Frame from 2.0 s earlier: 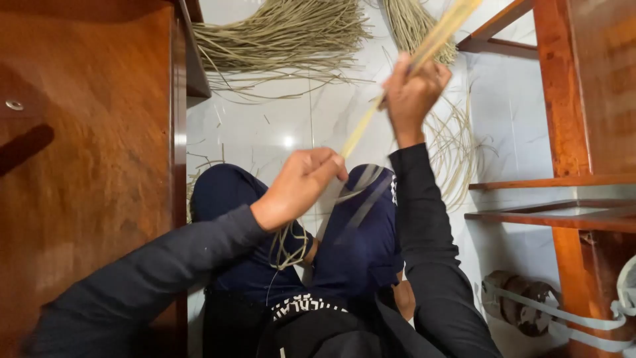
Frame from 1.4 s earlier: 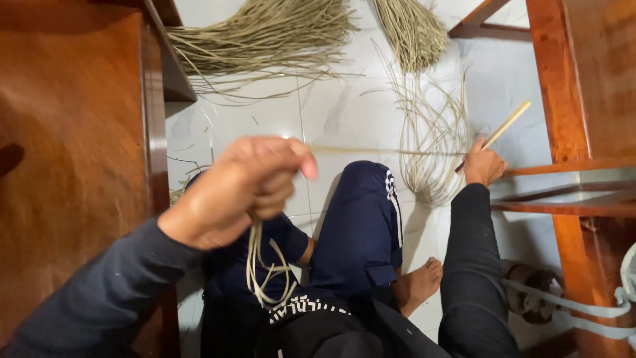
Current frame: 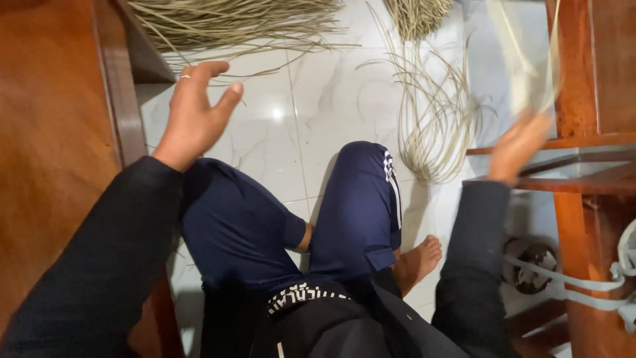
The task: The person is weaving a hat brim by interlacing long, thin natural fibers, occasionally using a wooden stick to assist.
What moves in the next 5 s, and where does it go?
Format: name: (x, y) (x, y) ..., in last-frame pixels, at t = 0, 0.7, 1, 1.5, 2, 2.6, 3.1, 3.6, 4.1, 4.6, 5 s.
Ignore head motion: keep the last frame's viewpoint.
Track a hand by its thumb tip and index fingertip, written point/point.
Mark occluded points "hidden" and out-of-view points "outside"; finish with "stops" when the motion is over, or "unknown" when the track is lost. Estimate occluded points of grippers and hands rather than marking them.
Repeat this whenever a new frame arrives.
flat wooden stick: (515, 60) (388, 103) (361, 107) (355, 109) (332, 97) (260, 70) (262, 89) (259, 102) (305, 95) (312, 87) (310, 88)
small bunch of thin fibers: (547, 80) (437, 128) (437, 128) (437, 128) hidden hidden hidden hidden hidden hidden hidden
left hand: (237, 85)/(225, 66) (205, 58)/(208, 61) (199, 54)/(197, 53) (198, 56)/(194, 56) (201, 51)/(199, 53) (202, 47)/(202, 50) (201, 46)/(201, 49) (202, 48)/(198, 49) stops
right hand: (524, 117)/(539, 109) (394, 119)/(392, 120) (370, 123)/(370, 118) (365, 126)/(364, 123) (353, 112)/(349, 109) (279, 76)/(271, 67) (291, 94)/(289, 92) (290, 116)/(284, 111) (326, 114)/(324, 111) stops

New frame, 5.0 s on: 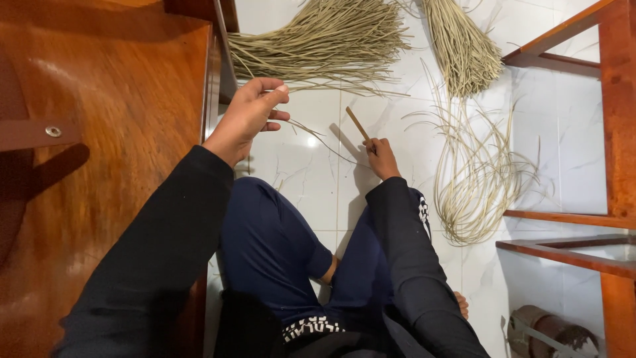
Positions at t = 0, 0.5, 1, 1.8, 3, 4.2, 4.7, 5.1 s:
flat wooden stick: (359, 127) (359, 128) (357, 128) (356, 128) (356, 128) (395, 73) (383, 69) (362, 81)
left hand: (285, 88)/(279, 86) (285, 89)/(281, 87) (284, 88)/(280, 87) (284, 87)/(280, 88) (283, 87)/(283, 88) (293, 83)/(292, 90) (292, 77)/(293, 87) (291, 76)/(295, 86)
right hand: (370, 149)/(367, 149) (370, 149)/(366, 150) (368, 149)/(364, 147) (367, 151)/(362, 147) (366, 150)/(362, 147) (393, 98)/(391, 95) (383, 90)/(383, 87) (385, 89)/(388, 94)

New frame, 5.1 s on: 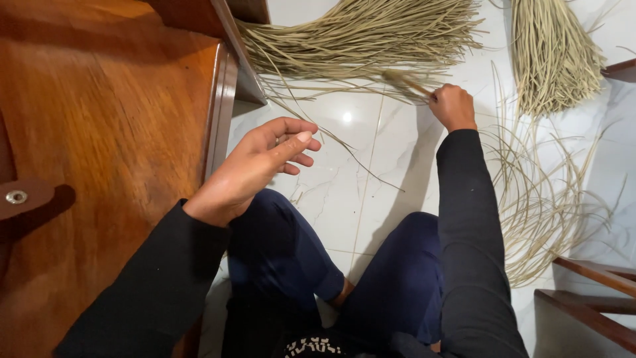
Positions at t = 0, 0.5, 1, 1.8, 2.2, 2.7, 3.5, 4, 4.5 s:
flat wooden stick: (409, 86) (409, 88) (463, 108) outside outside (495, 263) (367, 174) (392, 184) (383, 246)
small bunch of thin fibers: (358, 87) (357, 85) (397, 109) outside outside (317, 335) (274, 253) (282, 313) (312, 349)
left hand: (307, 133)/(315, 130) (306, 133)/(313, 127) (301, 132)/(308, 123) (533, 291)/(542, 306) outside (352, 162)/(363, 169) (287, 134)/(304, 150) (324, 153)/(328, 160) (332, 187)/(334, 184)
right hand: (436, 99)/(439, 105) (434, 106)/(438, 104) (479, 131)/(483, 127) outside outside unknown

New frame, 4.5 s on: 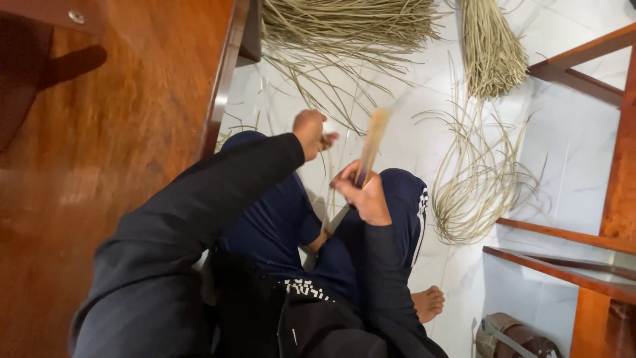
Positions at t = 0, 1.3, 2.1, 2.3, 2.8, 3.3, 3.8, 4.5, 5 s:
flat wooden stick: (370, 149) (383, 179) (566, 137) (548, 115) (419, 132) (376, 102) (509, 112) (593, 153) (514, 96)
small bunch of thin fibers: (328, 154) (353, 170) (466, 158) (422, 150) (376, 151) (354, 127) (390, 189) (387, 138) (425, 146)
left hand: (323, 120)/(324, 121) (343, 138)/(351, 143) (385, 194)/(397, 132) (387, 176)/(386, 177) (365, 154)/(366, 153) (348, 139)/(345, 136) (378, 215)/(367, 223) (380, 141)/(368, 160) (422, 156)/(412, 173)
right hand: (334, 182)/(344, 178) (366, 201)/(358, 200) (533, 141)/(515, 140) (519, 120)/(498, 120) (394, 136)/(375, 128) (356, 108)/(365, 123) (490, 123)/(488, 125) (564, 150)/(530, 148) (470, 98)/(438, 125)

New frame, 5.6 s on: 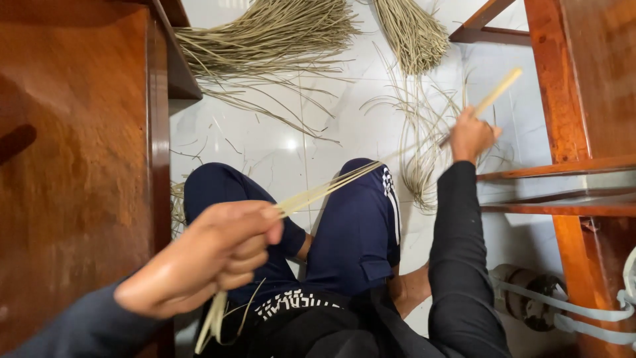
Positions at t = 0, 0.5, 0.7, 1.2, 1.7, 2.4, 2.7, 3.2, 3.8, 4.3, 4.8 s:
flat wooden stick: (482, 106) (406, 127) (369, 126) (392, 117) (447, 98) (343, 87) (454, 104) (521, 116) (377, 78) (473, 122) (492, 144)
small bunch of thin fibers: (313, 194) (304, 130) (354, 188) (336, 180) (305, 161) (299, 157) (336, 198) (237, 104) (349, 163) (328, 202) (198, 84)
left hand: (275, 216)/(264, 241) (277, 142)/(294, 123) (339, 177)/(335, 174) (332, 149)/(332, 165) (305, 155)/(302, 155) (307, 173)/(299, 174) (309, 219)/(304, 238) (205, 129)/(189, 154) (323, 154)/(323, 173) (299, 218)/(300, 239) (146, 133)/(161, 159)
right hand: (471, 108)/(465, 125) (421, 106)/(389, 126) (374, 104)/(342, 129) (372, 120)/(376, 154) (427, 116)/(398, 123) (325, 93)/(334, 106) (442, 114)/(446, 115) (507, 115)/(476, 134) (346, 89)/(338, 119) (460, 120)/(460, 136) (488, 139)/(482, 161)

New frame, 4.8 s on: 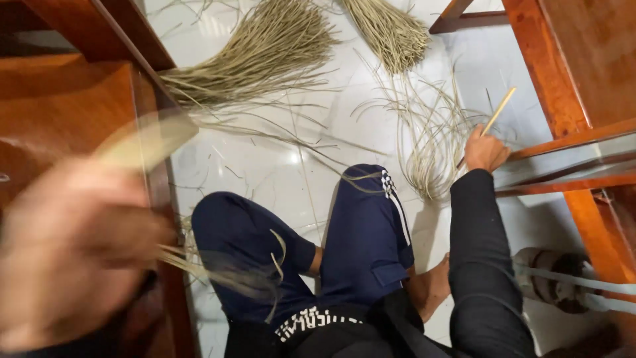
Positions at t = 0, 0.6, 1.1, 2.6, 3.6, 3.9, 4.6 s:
flat wooden stick: (487, 127) (328, 172) (505, 113) (300, 113) (294, 109) (296, 110) (456, 182)
small bunch of thin fibers: (149, 139) (331, 190) (537, 117) (430, 143) stops
few thin fiber strands: hidden hidden hidden (241, 85) (233, 82) (238, 83) (300, 104)
left hand: (125, 183)/(142, 204) (327, 178)/(326, 177) (261, 127)/(254, 117) (246, 95)/(244, 92) (247, 88)/(248, 89) (248, 91)/(247, 90) (384, 152)/(390, 141)
right hand: (481, 123)/(480, 146) (347, 176)/(339, 177) (504, 133)/(520, 127) (314, 126)/(315, 122) (303, 113)/(306, 111) (306, 112)/(312, 112) (438, 194)/(436, 195)

